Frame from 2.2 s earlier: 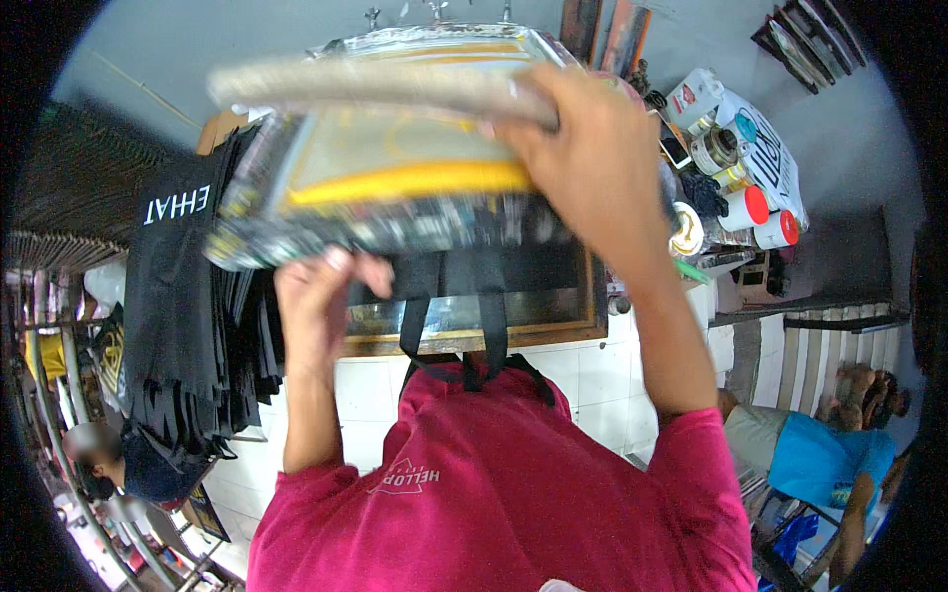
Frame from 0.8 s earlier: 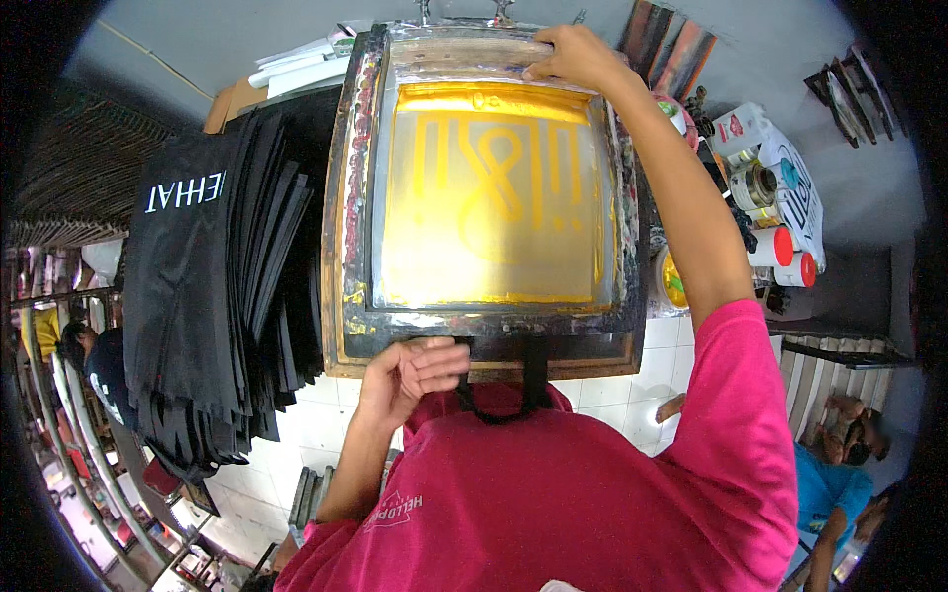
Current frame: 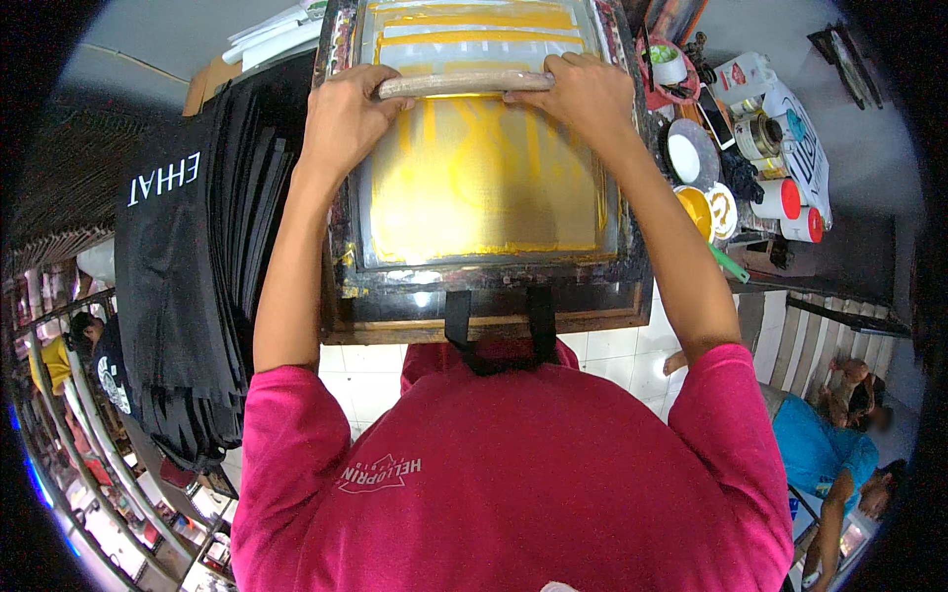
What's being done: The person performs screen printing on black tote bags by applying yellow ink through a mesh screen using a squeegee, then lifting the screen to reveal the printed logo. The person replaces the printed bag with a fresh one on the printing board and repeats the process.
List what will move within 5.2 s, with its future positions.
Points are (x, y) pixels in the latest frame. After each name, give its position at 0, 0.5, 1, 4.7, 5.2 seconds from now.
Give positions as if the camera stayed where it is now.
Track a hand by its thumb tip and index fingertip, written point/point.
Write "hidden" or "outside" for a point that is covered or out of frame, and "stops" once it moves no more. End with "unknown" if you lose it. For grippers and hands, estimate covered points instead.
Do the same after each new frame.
wooden squeegee: (467, 86) (478, 258) (484, 253) hidden hidden
screen printing frame with yellow ink: (486, 136) (486, 136) (489, 113) hidden hidden
black tote bag: (163, 255) (163, 255) (163, 255) (482, 161) (483, 150)
left hand: (406, 98)/(393, 76) (401, 279)/(397, 252) (386, 298)/(273, 268) (595, 89)/(554, 17) (599, 82)/(553, 13)
right hand: (511, 101)/(556, 77) (544, 265)/(565, 240) (573, 257)/(597, 237) unknown

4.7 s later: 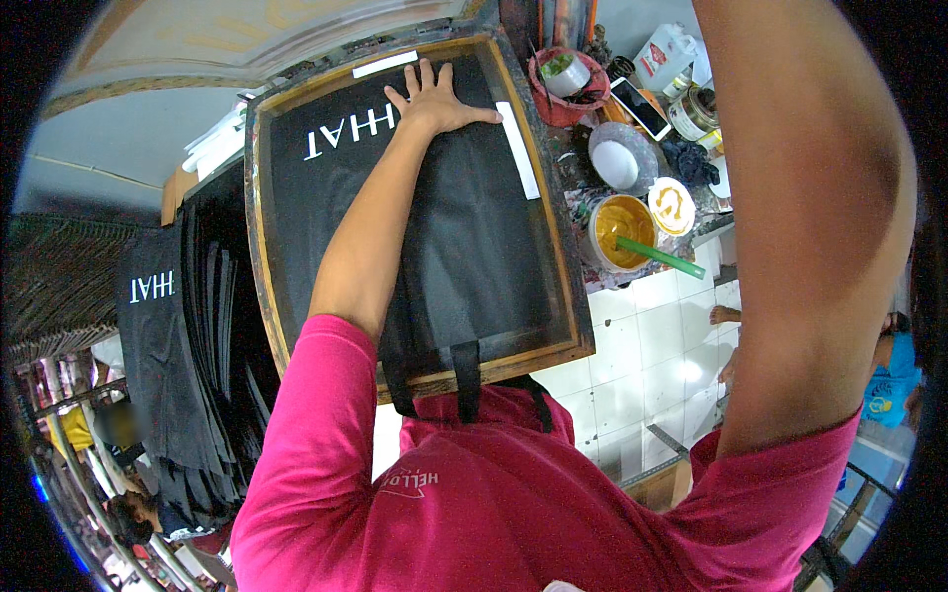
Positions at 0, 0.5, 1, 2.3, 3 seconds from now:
screen printing frame with yellow ink: hidden hidden (257, 49) (402, 191) (392, 201)
black tote bag: (422, 222) (422, 211) (430, 359) stops
left hand: (498, 125)/(447, 65) (500, 117)/(446, 61) (284, 84)/(336, 44) (366, 373)/(389, 363) (297, 147)/(287, 126)

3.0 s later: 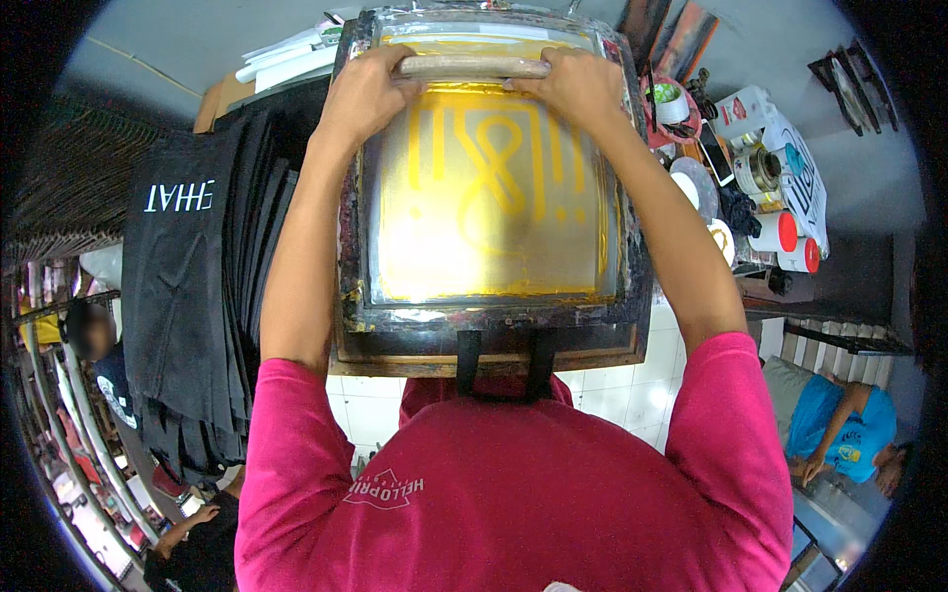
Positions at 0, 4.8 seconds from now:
black tote bag: (175, 269) (494, 195)
left hand: (417, 79)/(411, 54) (605, 128)/(563, 52)

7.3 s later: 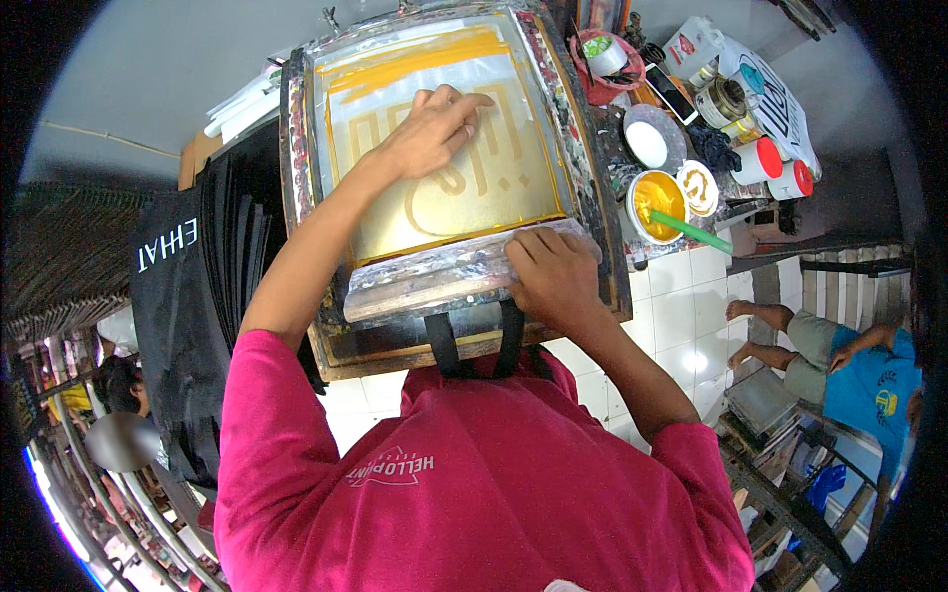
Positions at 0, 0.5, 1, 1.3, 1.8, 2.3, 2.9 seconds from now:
wooden squeegee: (462, 275) (460, 275) (458, 275) (445, 260) (440, 271) (395, 67) (397, 86)
left hand: (465, 133)/(488, 94) (447, 130)/(466, 100) (386, 149)/(403, 109) (286, 197)/(255, 156) (305, 335)/(294, 333) (286, 176)/(282, 158) (351, 109)/(337, 92)
right hand: (517, 281)/(516, 254) (516, 283)/(514, 255) (508, 274)/(517, 257) (513, 257)/(521, 236) (500, 260)/(502, 243) (447, 66)/(454, 35) (438, 94)/(474, 63)

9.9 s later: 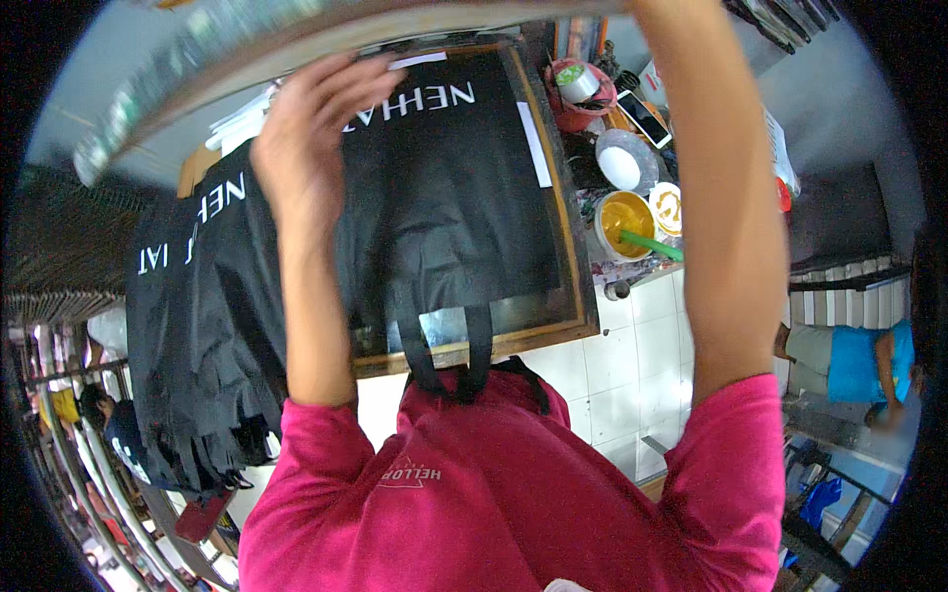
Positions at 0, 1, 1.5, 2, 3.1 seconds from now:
wooden squeegee: hidden (390, 265) (347, 97) (349, 123) (403, 303)
screen printing frame with yellow ink: (311, 30) (392, 191) (396, 198) (389, 201) (386, 189)
left hand: (287, 111)/(329, 77) (379, 356)/(394, 342) (359, 357)/(391, 345) (312, 144)/(298, 131) (342, 351)/(289, 308)
right hand: outside (439, 245)/(437, 233) (385, 93)/(388, 66) (385, 131)/(419, 97) (442, 293)/(445, 286)

